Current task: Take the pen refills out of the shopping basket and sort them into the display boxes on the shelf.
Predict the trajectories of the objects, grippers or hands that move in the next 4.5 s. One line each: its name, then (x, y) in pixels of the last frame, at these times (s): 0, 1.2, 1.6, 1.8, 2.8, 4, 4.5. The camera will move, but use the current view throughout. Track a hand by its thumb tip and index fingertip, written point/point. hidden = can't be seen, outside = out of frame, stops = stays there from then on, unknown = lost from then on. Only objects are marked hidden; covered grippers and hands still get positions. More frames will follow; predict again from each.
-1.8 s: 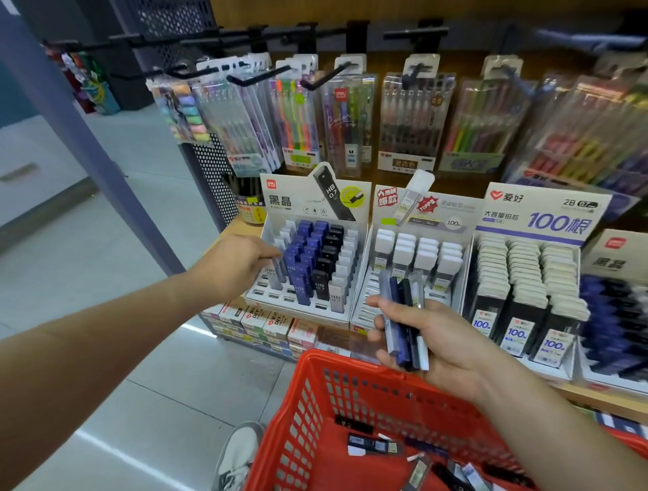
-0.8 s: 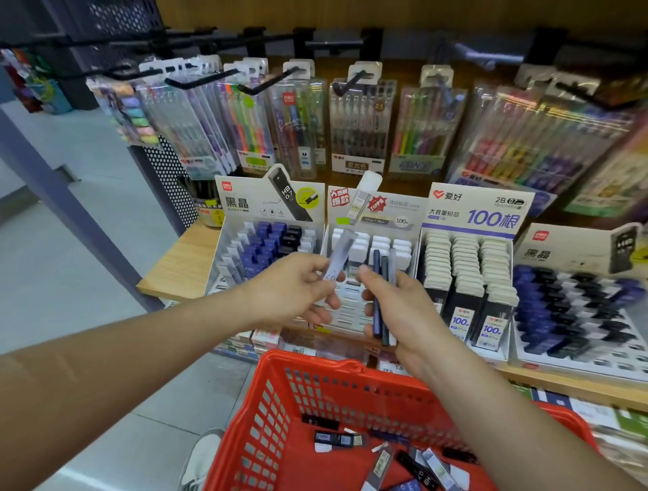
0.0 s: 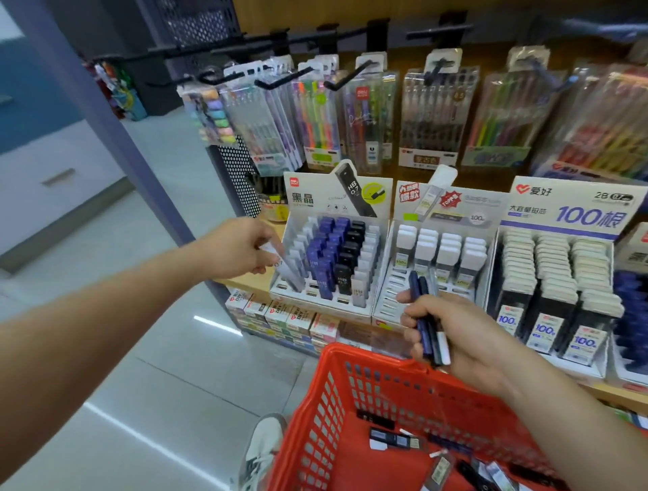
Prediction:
pale lavender refill case: (285, 266) (294, 276) (293, 278) (293, 278) (293, 278) hidden hidden
blue refill case: (420, 315) (418, 313) (409, 306) (411, 300) (318, 215) (308, 270) hidden
black HB refill case: (430, 322) (431, 324) (428, 321) (437, 321) (436, 321) (401, 295) (386, 296)
clear refill case with white cap: (440, 326) (442, 324) (441, 325) (449, 322) (445, 328) (422, 303) (422, 305)
left hand: (276, 257)/(279, 258) (290, 265)/(297, 265) (286, 264)/(287, 263) (289, 255)/(292, 254) (313, 201)/(312, 196) (308, 260)/(315, 253) (333, 249)/(332, 257)
right hand: (401, 311)/(394, 300) (401, 300)/(386, 302) (397, 293)/(394, 304) (401, 290)/(403, 300) (414, 308)/(406, 294) (391, 287)/(380, 286) (381, 296)/(392, 277)

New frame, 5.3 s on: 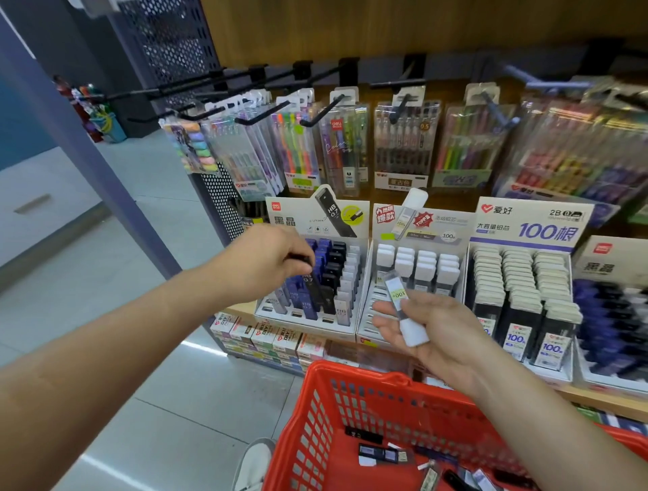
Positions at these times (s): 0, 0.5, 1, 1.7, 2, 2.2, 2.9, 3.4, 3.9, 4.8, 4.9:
black HB refill case: (311, 284) (323, 305) stops
clear refill case with white cap: (405, 310) (400, 311) (404, 303) (384, 333) (368, 289) (366, 267) (382, 271) stops
left hand: (310, 268)/(314, 264) (326, 297)/(331, 287) (316, 304)/(321, 300) (379, 306)/(383, 290) (365, 276)/(367, 261) (369, 257)/(376, 245) (385, 264)/(393, 260) (381, 254)/(385, 256) (405, 329)/(420, 336) outside outside
right hand: (394, 303)/(387, 296) (394, 303)/(391, 302) (393, 311)/(399, 301) (376, 316)/(371, 320) (408, 323)/(400, 319) (424, 364)/(409, 323) (433, 371)/(410, 327) (433, 373)/(410, 329) (484, 432)/(459, 404) outside outside

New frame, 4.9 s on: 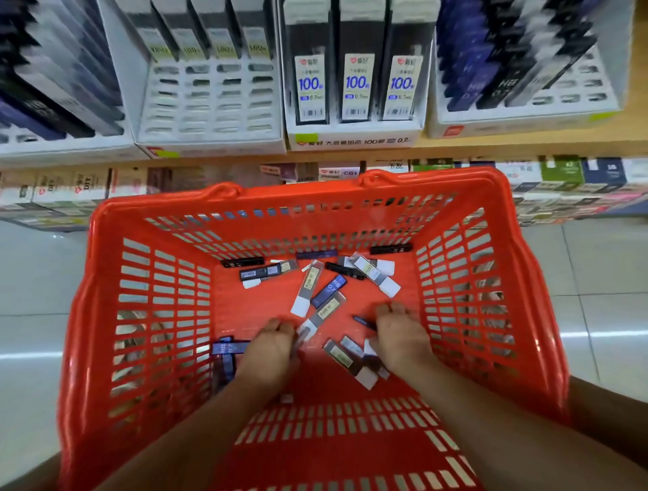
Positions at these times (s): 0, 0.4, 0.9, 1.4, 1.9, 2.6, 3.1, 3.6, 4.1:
pale lavender refill case: (300, 340) (306, 284) (297, 287) (308, 316) hidden hidden hidden hidden outside
pale lavender HB refill case: (305, 301) (311, 280) (301, 284) (327, 283) (363, 477) hidden hidden hidden hidden
clear refill case with white cap: (307, 289) (309, 290) (313, 292) (343, 272) (412, 270) (287, 374) (99, 302) (105, 159) outside
clear refill case with white cap: (376, 275) (376, 275) (373, 292) (368, 296) (459, 324) hidden hidden (8, 165) outside
clear refill case with white cap: hidden hidden hidden (370, 294) (440, 295) (364, 416) (150, 356) (129, 181) outside
blue refill case: (367, 323) (369, 270) (380, 277) (397, 324) (552, 468) hidden hidden hidden hidden
left hand: (297, 349)/(295, 331) (314, 301)/(300, 280) (316, 287)/(318, 292) (338, 268)/(336, 287) (346, 344)/(339, 306) unknown
right hand: (374, 327)/(378, 308) (368, 279)/(373, 255) (358, 292)/(362, 292) (323, 257)/(302, 261) (371, 236)/(360, 243) (166, 446)/(198, 399) outside outside/(26, 141) outside

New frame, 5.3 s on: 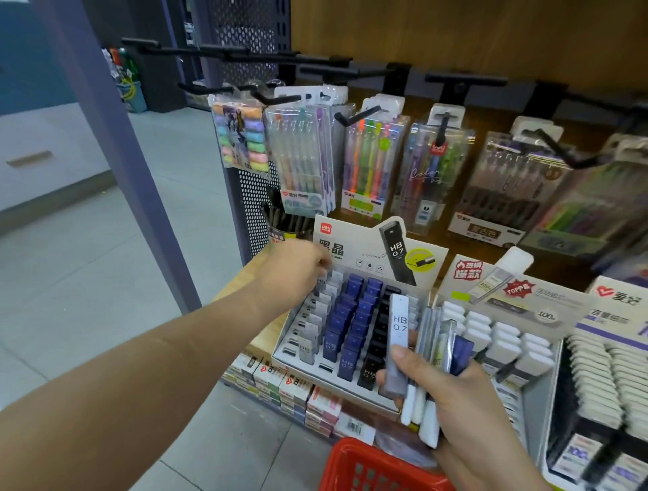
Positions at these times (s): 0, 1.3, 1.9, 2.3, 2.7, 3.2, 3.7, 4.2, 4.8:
pale lavender HB refill case: (398, 344) (310, 286) (314, 284) hidden hidden hidden hidden hidden hidden
clear refill case with white cap: (417, 364) (430, 364) (421, 374) (405, 359) (419, 334) (556, 426) (523, 375) (528, 374) (544, 377)
clear refill case with white cap: (428, 364) (449, 359) (441, 364) (448, 364) (490, 373) outside outside outside outside
clear refill case with white cap: (438, 385) (459, 384) (453, 394) (456, 384) (488, 391) outside outside outside outside
blue refill case: (459, 359) (481, 359) (471, 360) (479, 357) (516, 371) outside outside outside outside
left hand: (321, 265)/(330, 263) (312, 272)/(315, 263) (313, 267)/(319, 266) (334, 260)/(341, 261) (405, 339)/(417, 319) (544, 424)/(572, 404) (538, 369)/(521, 363) (536, 359)/(539, 355) (559, 369)/(559, 362)
right hand: (390, 353)/(391, 336) (418, 333)/(406, 337) (405, 356)/(394, 351) (407, 352)/(409, 334) (445, 338)/(445, 343) (617, 482)/(583, 467) outside outside outside

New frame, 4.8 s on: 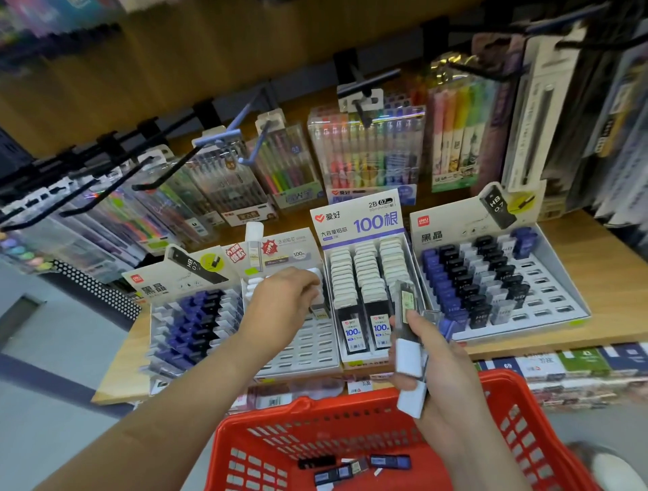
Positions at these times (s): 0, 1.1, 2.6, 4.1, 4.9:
clear refill case with white cap: (407, 329) (282, 307) (297, 307) stops
clear refill case with white cap: (418, 370) (386, 366) (335, 360) (254, 299) (264, 304)
blue refill case: (441, 334) (400, 366) (380, 381) (369, 394) (374, 379)
left hand: (314, 287)/(317, 281) (271, 298)/(273, 282) (310, 358)/(323, 366) (274, 293)/(244, 311) (271, 289)/(252, 300)
right hand: (401, 314)/(388, 321) (374, 339)/(361, 322) (349, 334)/(348, 335) (341, 369)/(331, 360) (375, 328)/(344, 323)

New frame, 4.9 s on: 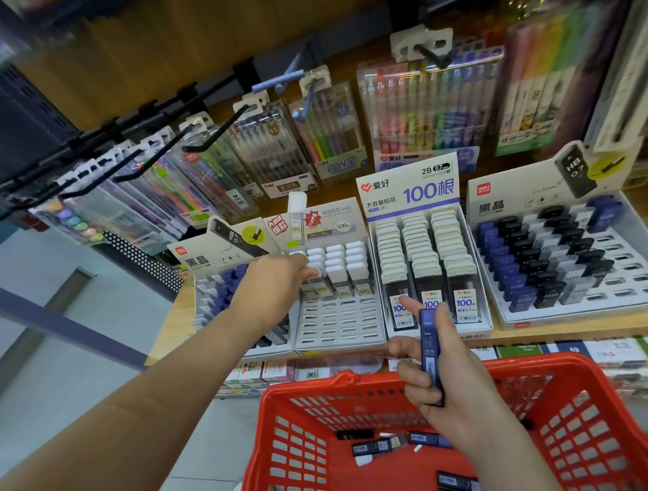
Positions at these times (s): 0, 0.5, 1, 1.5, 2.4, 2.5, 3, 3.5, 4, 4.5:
blue refill case: (431, 356) (415, 341) (397, 330) (308, 360) (194, 332) (203, 336) (216, 343) (220, 342) (220, 342) hidden
left hand: (315, 262)/(296, 273) (315, 271)/(304, 268) (354, 289)/(365, 279) (266, 340)/(274, 349) (188, 329)/(193, 318) (198, 332)/(205, 319) (211, 338)/(219, 323) (206, 326)/(216, 314) outside outside
right hand: (431, 303)/(394, 297) (408, 321)/(386, 316) (397, 321)/(394, 306) (322, 360)/(314, 365) (250, 339)/(236, 303) (252, 336)/(240, 306) (264, 329)/(251, 315) (283, 337)/(263, 321) outside outside

